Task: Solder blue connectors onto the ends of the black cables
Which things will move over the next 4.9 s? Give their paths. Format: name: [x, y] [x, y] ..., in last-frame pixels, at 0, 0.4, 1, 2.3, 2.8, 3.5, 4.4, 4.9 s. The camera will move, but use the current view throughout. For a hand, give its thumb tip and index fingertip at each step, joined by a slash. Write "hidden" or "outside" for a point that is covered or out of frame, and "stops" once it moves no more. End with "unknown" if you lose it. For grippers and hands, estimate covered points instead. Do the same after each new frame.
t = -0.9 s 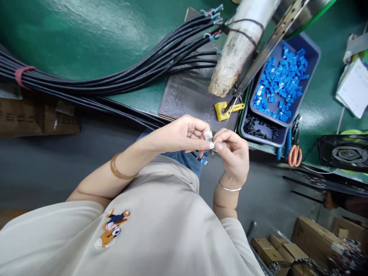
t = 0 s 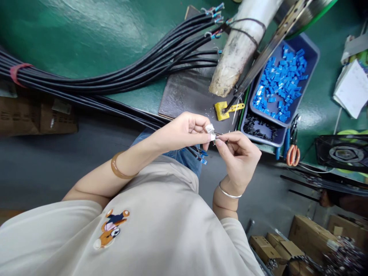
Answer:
black cable: [207, 134] [211, 134] [213, 136] [203, 130] [202, 131] [203, 132] [199, 136] [204, 128]
left hand: [216, 139]/[210, 142] [214, 137]/[213, 140] [213, 137]/[215, 139] [217, 133]/[214, 134] [218, 132]/[214, 134] [216, 134]/[215, 136] [208, 141]/[209, 135] [215, 134]/[209, 133]
right hand: [217, 140]/[218, 140] [221, 135]/[220, 139] [220, 135]/[220, 139] [220, 132]/[223, 131] [220, 132]/[223, 131] [220, 131]/[221, 131] [213, 138]/[214, 144] [223, 133]/[222, 130]

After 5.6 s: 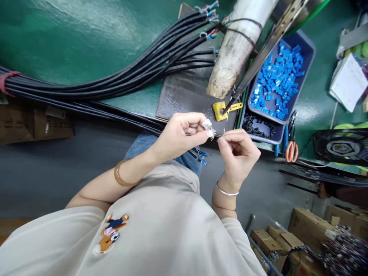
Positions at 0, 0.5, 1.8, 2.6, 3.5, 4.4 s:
black cable: [204, 130] [205, 135] [206, 135] [204, 134] [203, 131] [181, 110]
thin silver solder wire: [227, 117] [228, 117] [236, 136] [230, 116] [234, 133] hidden
left hand: [214, 137]/[207, 138] [212, 141]/[204, 143] [213, 137]/[207, 141] [213, 137]/[203, 140] [213, 136]/[207, 138] [194, 114]/[189, 116]
right hand: [219, 137]/[219, 140] [215, 139]/[212, 138] [254, 146]/[248, 142] [214, 137]/[213, 135] [240, 139]/[235, 138] [267, 100]/[271, 102]

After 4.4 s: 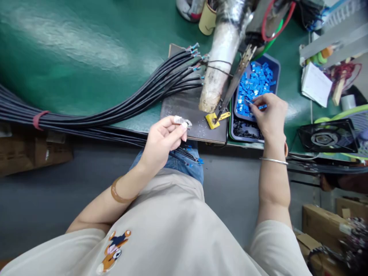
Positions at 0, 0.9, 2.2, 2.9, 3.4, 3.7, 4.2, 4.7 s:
black cable: [181, 125] [206, 134] [206, 126] [206, 124] [206, 125] [204, 125] [204, 127] [203, 129]
blue connector: hidden [215, 135] [216, 124] [216, 122] [217, 123] stops
thin silver solder wire: hidden [214, 140] [218, 133] [218, 130] stops
left hand: [191, 127]/[187, 128] [212, 136]/[206, 138] [211, 129]/[209, 132] [210, 126]/[210, 128] [210, 127]/[210, 130] [210, 128]/[209, 131] [210, 127]/[208, 132] [210, 127]/[206, 133]
right hand: [251, 107]/[254, 109] [221, 140]/[223, 141] [218, 136]/[219, 140] [219, 134]/[220, 139] [218, 135]/[220, 139] [219, 134]/[220, 137] [218, 135]/[220, 140] [218, 133]/[219, 136]

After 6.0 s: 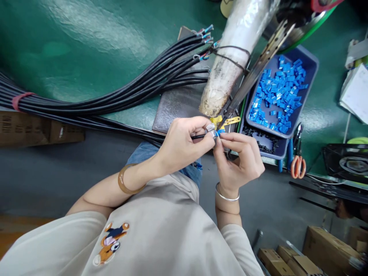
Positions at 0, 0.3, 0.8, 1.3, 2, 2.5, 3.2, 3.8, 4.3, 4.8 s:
black cable: [199, 136] [198, 137] [198, 146] [194, 168] [196, 148] [199, 147] [192, 151] [191, 151] [192, 145] [196, 134]
blue connector: [220, 133] [220, 133] [221, 146] [215, 175] [223, 149] [221, 151] [217, 153] [215, 146] [216, 144] [219, 133]
thin silver solder wire: [218, 137] [218, 138] [234, 134] [248, 156] [233, 140] [231, 138] [227, 134] [224, 130] [219, 151] [220, 141]
left hand: [211, 135]/[207, 142] [212, 136]/[208, 143] [210, 148]/[210, 147] [199, 177]/[193, 183] [203, 151]/[207, 153] [206, 150]/[208, 151] [206, 156]/[203, 157] [205, 154]/[206, 154] [207, 148]/[207, 150] [212, 135]/[208, 142]
right hand: [218, 140]/[220, 144] [216, 140]/[218, 145] [230, 148]/[232, 153] [260, 175]/[261, 174] [224, 154]/[225, 152] [215, 151]/[216, 150] [213, 156]/[218, 143] [209, 152]/[210, 156] [222, 154]/[224, 155] [220, 144]/[220, 143]

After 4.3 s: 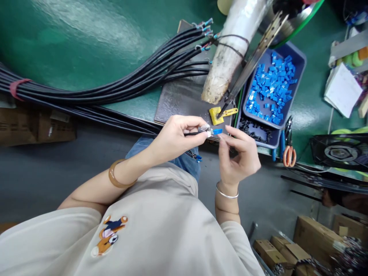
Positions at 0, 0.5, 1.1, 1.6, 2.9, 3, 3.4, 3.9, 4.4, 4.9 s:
black cable: [194, 133] [197, 123] [195, 123] [195, 124] [195, 123] [195, 122] [194, 124] [196, 133] [193, 130] [196, 125]
blue connector: [217, 131] [218, 122] [214, 123] [215, 124] [216, 122] [218, 122] [214, 125] [219, 132] [218, 128] [217, 122]
thin silver solder wire: [220, 138] [221, 128] [219, 126] [219, 128] [217, 125] [218, 123] [218, 127] [228, 131] [239, 136] [219, 126]
left hand: [209, 136]/[208, 138] [213, 123]/[209, 130] [213, 121]/[208, 128] [212, 124]/[206, 130] [212, 123]/[212, 129] [213, 122]/[214, 127] [212, 123]/[209, 128] [207, 134]/[207, 137] [210, 130]/[210, 133] [213, 123]/[211, 129]
right hand: [222, 141]/[225, 140] [220, 131]/[221, 130] [219, 129]/[220, 130] [219, 130]/[219, 131] [218, 128]/[219, 129] [219, 127]/[220, 127] [217, 131]/[218, 133] [212, 136]/[213, 134] [244, 136]/[254, 128] [218, 131]/[220, 129]

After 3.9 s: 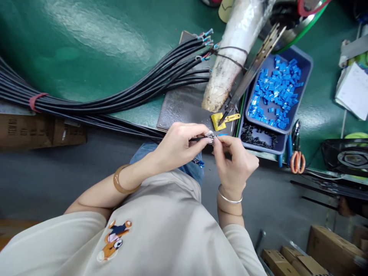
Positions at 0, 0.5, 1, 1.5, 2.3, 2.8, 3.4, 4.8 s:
black cable: [198, 139] [195, 136] [198, 131] [197, 133] [197, 137] [188, 150] [177, 150] hidden
blue connector: [221, 136] [221, 133] [220, 127] [217, 131] [218, 135] [201, 155] [203, 158] hidden
thin silver solder wire: [229, 138] [240, 143] [220, 133] [220, 137] [226, 137] [247, 114] [268, 92] [272, 95]
black cable: hidden hidden hidden hidden hidden [175, 84] [177, 79] [193, 146]
left hand: [208, 140]/[209, 144] [211, 137]/[212, 139] [215, 130]/[212, 136] [214, 133]/[210, 139] [213, 138]/[212, 144] [202, 156]/[202, 152] [171, 86]/[169, 86] [206, 154]/[205, 155]
right hand: [214, 142]/[214, 141] [246, 143]/[256, 136] [220, 137]/[221, 136] [218, 141]/[220, 144] [225, 141]/[226, 143] unknown

